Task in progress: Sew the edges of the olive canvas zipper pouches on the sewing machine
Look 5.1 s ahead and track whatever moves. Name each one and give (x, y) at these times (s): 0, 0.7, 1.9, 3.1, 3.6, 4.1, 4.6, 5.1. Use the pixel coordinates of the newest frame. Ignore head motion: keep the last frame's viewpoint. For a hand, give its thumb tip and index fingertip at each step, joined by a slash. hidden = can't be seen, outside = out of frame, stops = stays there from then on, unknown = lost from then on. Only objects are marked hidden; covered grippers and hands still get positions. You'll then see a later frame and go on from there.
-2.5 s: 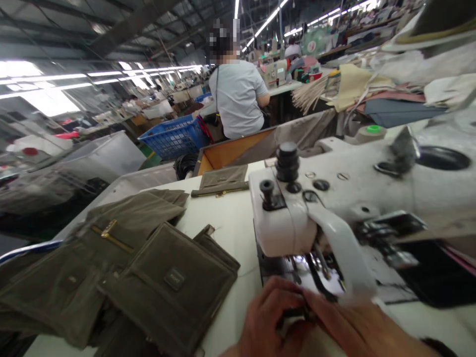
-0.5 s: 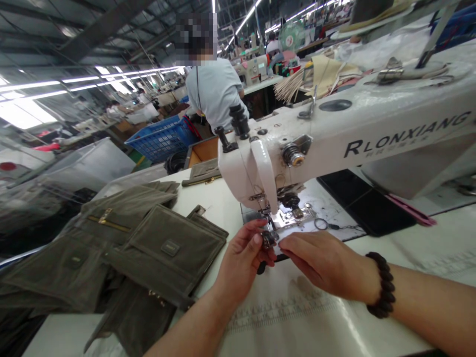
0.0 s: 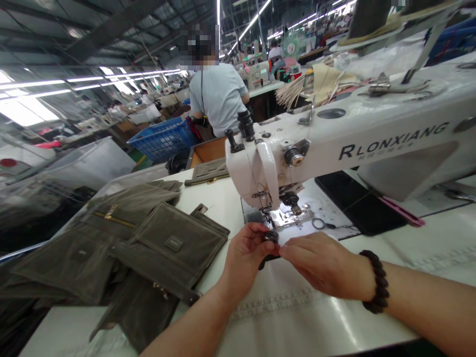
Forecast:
metal bobbin case: (271, 237) (284, 225) (302, 223) (302, 222) (302, 220) (314, 229) (331, 243) hidden
empty silver bobbin: hidden (372, 272) (338, 250) (411, 53) (424, 71) hidden hidden hidden
pink thread snips: (400, 210) (400, 210) (400, 210) (400, 210) (400, 210) (397, 202) (460, 200) (451, 92)
left hand: (276, 242)/(267, 231) (292, 240)/(279, 219) (309, 236)/(297, 216) (305, 232)/(298, 215) (307, 232)/(295, 214) (321, 243)/(305, 220) (332, 258)/(325, 235) unknown
right hand: (293, 254)/(282, 262) outside (335, 252)/(329, 248) (439, 52)/(395, 72) outside (418, 207)/(404, 203) outside/(471, 211) outside/(460, 80)

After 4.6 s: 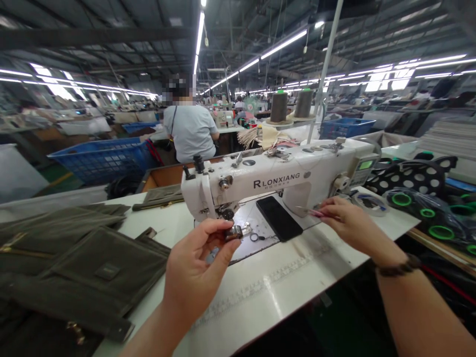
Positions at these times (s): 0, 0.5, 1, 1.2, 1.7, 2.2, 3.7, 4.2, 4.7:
metal bobbin case: (234, 232) (263, 222) (276, 263) (222, 275) (212, 284) (215, 288) hidden hidden (216, 274)
pink thread snips: (316, 213) (295, 161) (304, 163) (296, 234) (252, 287) (253, 294) (317, 178) stops
left hand: (235, 242)/(230, 227) (263, 235)/(263, 215) (270, 269)/(282, 262) (224, 281)/(232, 269) (211, 291)/(214, 277) (214, 294)/(219, 281) unknown
right hand: (320, 214)/(317, 218) (297, 166)/(293, 157) (306, 167)/(301, 162) (300, 239)/(291, 232) (249, 295)/(251, 298) (254, 301)/(256, 303) (269, 224)/(275, 225) unknown

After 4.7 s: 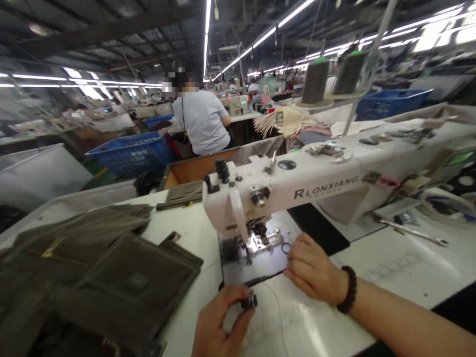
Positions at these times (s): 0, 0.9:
metal bobbin case: (249, 300) (240, 351)
left hand: (247, 312)/(249, 300) (245, 356)/(244, 332)
right hand: (288, 269)/(292, 276) (261, 341)/outside

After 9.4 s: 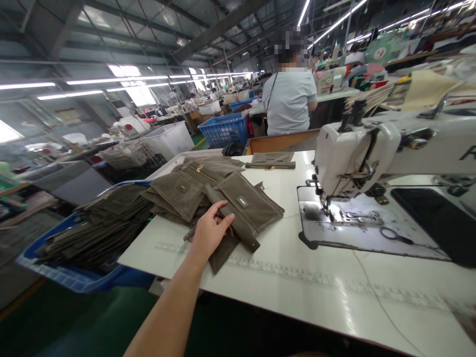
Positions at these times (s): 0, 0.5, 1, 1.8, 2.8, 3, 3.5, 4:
olive canvas zipper pouch: (242, 206) (245, 202) (291, 292) (299, 270) (283, 235) (286, 238) (305, 263) (302, 258)
left hand: (233, 215)/(228, 202) (224, 218)/(218, 197) (256, 271)/(267, 253) (269, 258)/(271, 234) (264, 250)/(256, 225) (272, 255)/(266, 232) (308, 317)/(328, 295) (333, 308)/(341, 282)

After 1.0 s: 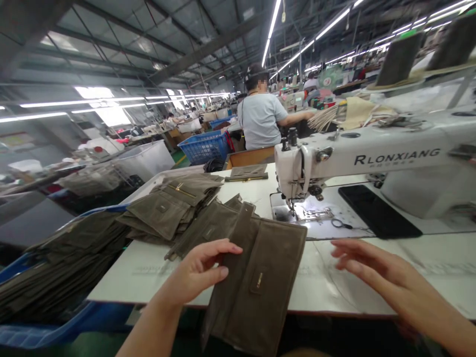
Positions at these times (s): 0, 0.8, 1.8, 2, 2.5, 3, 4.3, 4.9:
olive canvas zipper pouch: (257, 281) (265, 263) (252, 237) (256, 239) (273, 259) (272, 255) (266, 242) (268, 242)
left hand: (228, 269)/(237, 253) (240, 257)/(242, 237) (237, 252)/(231, 232) (244, 256)/(241, 237) (275, 302)/(291, 280) (293, 290)/(301, 269) (306, 256)/(295, 228) (306, 249)/(295, 221)
right hand: (346, 262)/(335, 246) (311, 250)/(301, 235) (301, 257)/(299, 254) (305, 247)/(304, 238) (310, 231)/(306, 223) (306, 227)/(304, 222) (309, 232)/(298, 228) (308, 228)/(298, 223)

